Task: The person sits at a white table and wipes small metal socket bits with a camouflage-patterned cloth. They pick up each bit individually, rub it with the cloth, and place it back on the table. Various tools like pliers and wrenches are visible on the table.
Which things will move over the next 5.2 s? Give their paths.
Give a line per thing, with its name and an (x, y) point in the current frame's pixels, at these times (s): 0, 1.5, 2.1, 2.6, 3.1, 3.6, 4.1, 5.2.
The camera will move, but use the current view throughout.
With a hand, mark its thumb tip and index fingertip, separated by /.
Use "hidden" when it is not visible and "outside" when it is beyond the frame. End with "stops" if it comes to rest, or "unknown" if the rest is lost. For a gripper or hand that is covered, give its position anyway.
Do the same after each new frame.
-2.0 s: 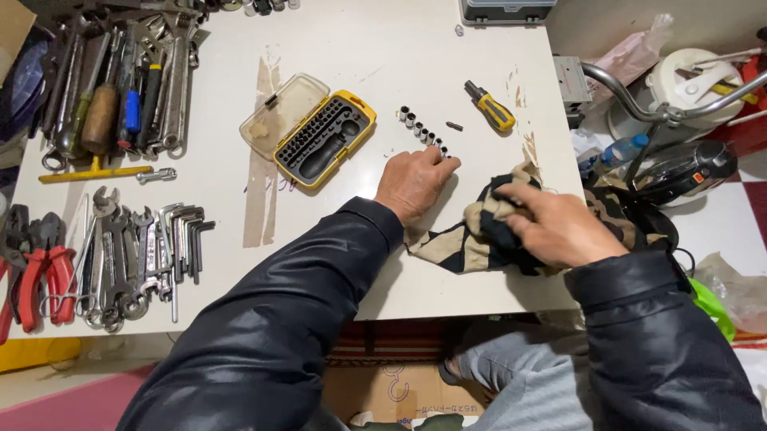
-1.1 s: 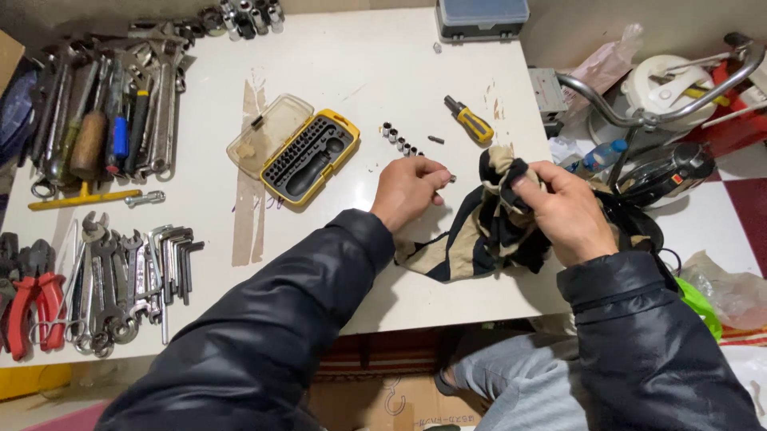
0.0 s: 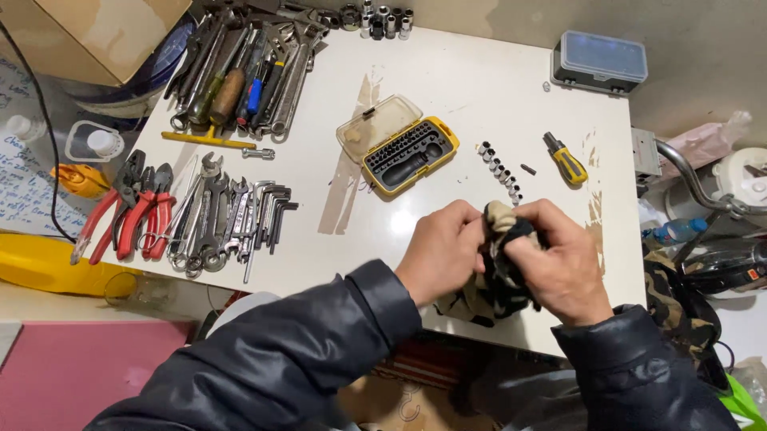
camouflage-patterned cloth: (501, 266) (506, 264) (487, 257) (500, 232) (493, 233) (497, 227) (486, 239) (503, 236)
left hand: (479, 221)/(485, 231) (497, 208)/(491, 221) (489, 213)/(479, 227) (475, 189)/(476, 216) (478, 203)/(480, 229) (474, 205)/(485, 226) (479, 200)/(491, 227) (491, 202)/(503, 232)
right hand: (511, 238)/(502, 218) (518, 217)/(523, 222) (502, 218)/(509, 213) (524, 200)/(518, 188) (500, 194)/(500, 192) (502, 188)/(504, 179) (495, 196)/(494, 184) (507, 203)/(514, 192)

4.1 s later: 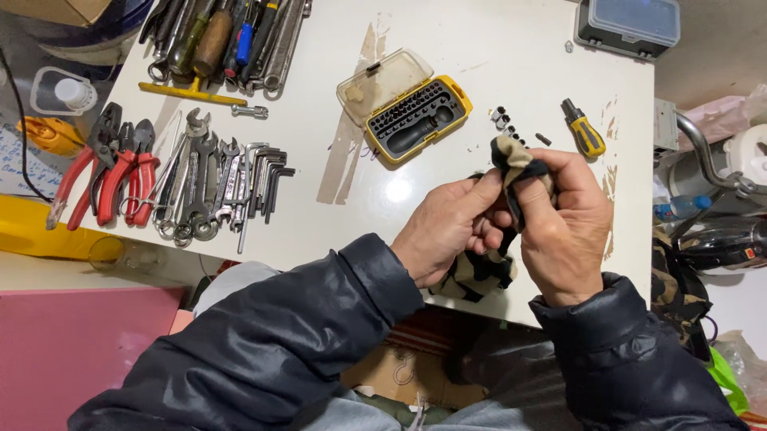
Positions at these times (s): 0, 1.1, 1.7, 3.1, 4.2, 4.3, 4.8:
camouflage-patterned cloth: (506, 215) (524, 212) (519, 219) (505, 243) (507, 237) (506, 238) (518, 232)
left hand: (500, 172)/(510, 202) (513, 175)/(522, 207) (516, 185)/(521, 208) (508, 184)/(514, 192) (511, 171)/(517, 180) (514, 171)/(523, 183) (513, 178)/(519, 190)
right hand: (519, 167)/(520, 155) (531, 176)/(540, 164) (529, 176)/(535, 159) (525, 188)/(520, 169) (511, 192)/(519, 163) (509, 195)/(522, 159) (542, 173)/(535, 161)

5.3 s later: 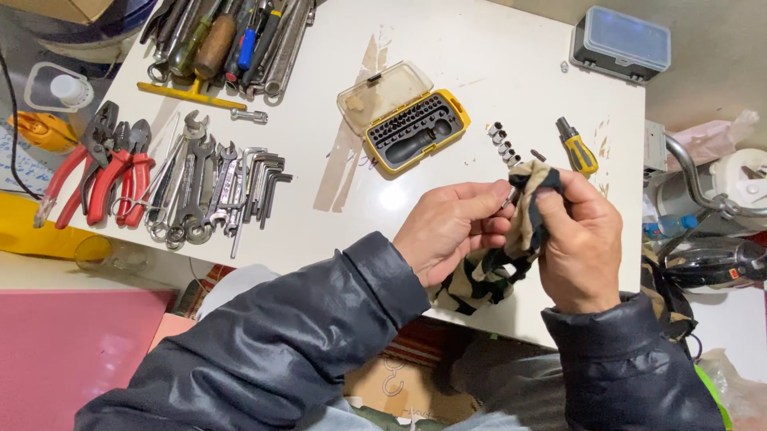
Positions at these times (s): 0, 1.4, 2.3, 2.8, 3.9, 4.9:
camouflage-patterned cloth: (513, 243) (502, 260) (515, 245) (487, 251) (505, 251) (494, 255)
left hand: (507, 184)/(510, 198) (505, 201)/(502, 208) (509, 196)/(518, 199) (501, 184)/(500, 187) (502, 197)/(503, 190) (498, 192)/(494, 224)
right hand: (538, 183)/(531, 176) (520, 204)/(515, 199) (549, 174)/(534, 173) (515, 195)/(518, 173) (517, 206)/(507, 192) (513, 218)/(510, 202)

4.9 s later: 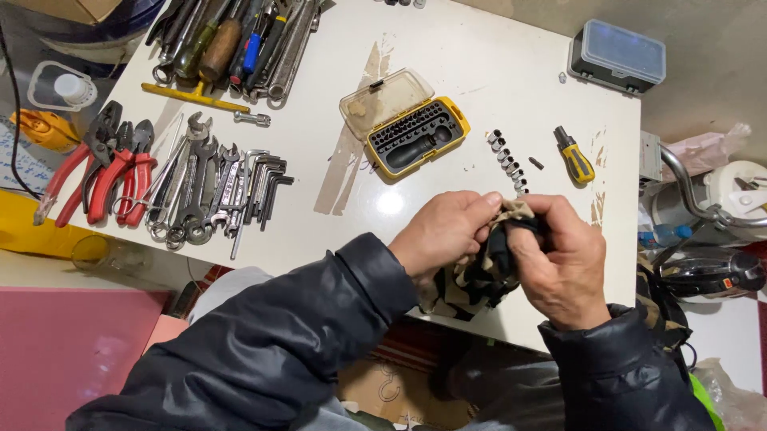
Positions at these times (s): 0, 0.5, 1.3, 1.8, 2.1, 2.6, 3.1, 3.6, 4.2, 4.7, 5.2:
camouflage-patterned cloth: (494, 261) (497, 262) (510, 250) (509, 259) (497, 255) (499, 265) (477, 274) (497, 247) (502, 256) (493, 265) (488, 260)
small metal socket bit: hidden hidden (513, 199) (515, 207) (506, 199) (503, 207) (499, 214) (501, 197) (511, 201) stops
left hand: (498, 199)/(494, 231) (503, 194)/(503, 220) (502, 196)/(502, 200) (506, 201)/(508, 198) (499, 190)/(500, 207) (506, 205)/(501, 216) (500, 203)/(492, 227) (492, 191)/(491, 194) (503, 195)/(502, 198) (503, 201)/(500, 207) (496, 193)/(497, 198)
right hand: (513, 225)/(510, 210) (501, 213)/(497, 203) (536, 194)/(522, 190) (531, 215)/(517, 199) (517, 214)/(521, 189) (518, 222)/(502, 219) (513, 226)/(500, 218) (545, 197)/(562, 183) (533, 194)/(541, 178) (514, 216)/(521, 203) (510, 216)/(510, 193)

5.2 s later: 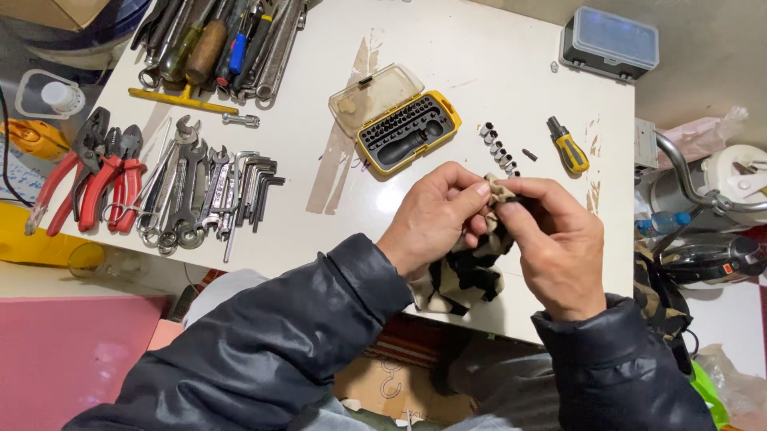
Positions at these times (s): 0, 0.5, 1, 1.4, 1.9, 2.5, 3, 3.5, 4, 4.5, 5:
camouflage-patterned cloth: (479, 254) (477, 256) (496, 249) (493, 254) (477, 259) (481, 258) (481, 260) (485, 248) (494, 251) (487, 255) (480, 260)
left hand: (486, 186)/(488, 191) (487, 181)/(494, 189) (494, 190)/(499, 190) (492, 187)/(494, 195) (489, 182)/(489, 201) (489, 182)/(493, 197) (492, 187)/(497, 197) (499, 190)/(508, 188) (504, 191)/(517, 199) (497, 189)/(511, 191) (494, 186)/(505, 191)
right hand: (500, 208)/(500, 185) (515, 194)/(513, 181) (521, 196)/(520, 183) (508, 204)/(507, 191) (505, 207)/(499, 189) (493, 206)/(505, 178) (506, 199)/(505, 184) (526, 182)/(522, 164) (526, 171)/(539, 156) (506, 184)/(515, 176) (514, 186)/(507, 170)

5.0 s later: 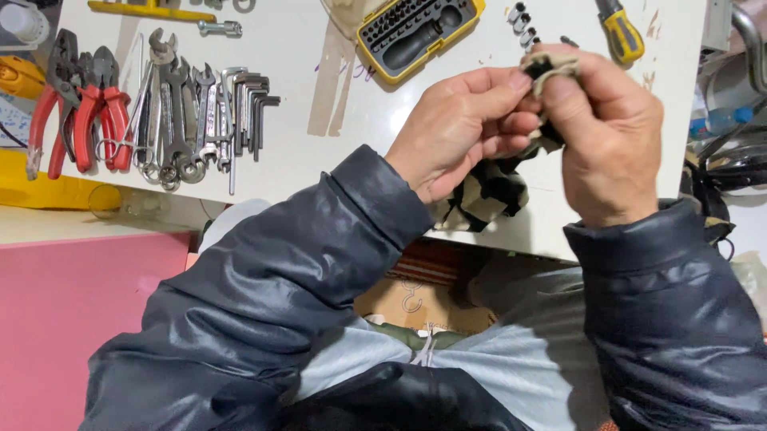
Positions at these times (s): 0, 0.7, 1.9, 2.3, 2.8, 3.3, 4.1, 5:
camouflage-patterned cloth: (503, 174) (532, 171) (542, 154) (528, 156) (534, 151) (528, 155) (527, 158) (534, 172)
left hand: (524, 79)/(538, 86) (539, 98)/(545, 107) (538, 82)/(551, 92) (538, 85)/(544, 84) (537, 79)/(539, 82) (545, 86)/(545, 75) (549, 65)/(539, 103) (563, 71)/(529, 103)
right hand: (551, 76)/(542, 56) (565, 83)/(554, 92) (590, 61)/(581, 50) (570, 83)/(577, 63) (549, 94)/(558, 77) (552, 97)/(556, 80) (550, 104)/(557, 77) (559, 109)/(552, 93)

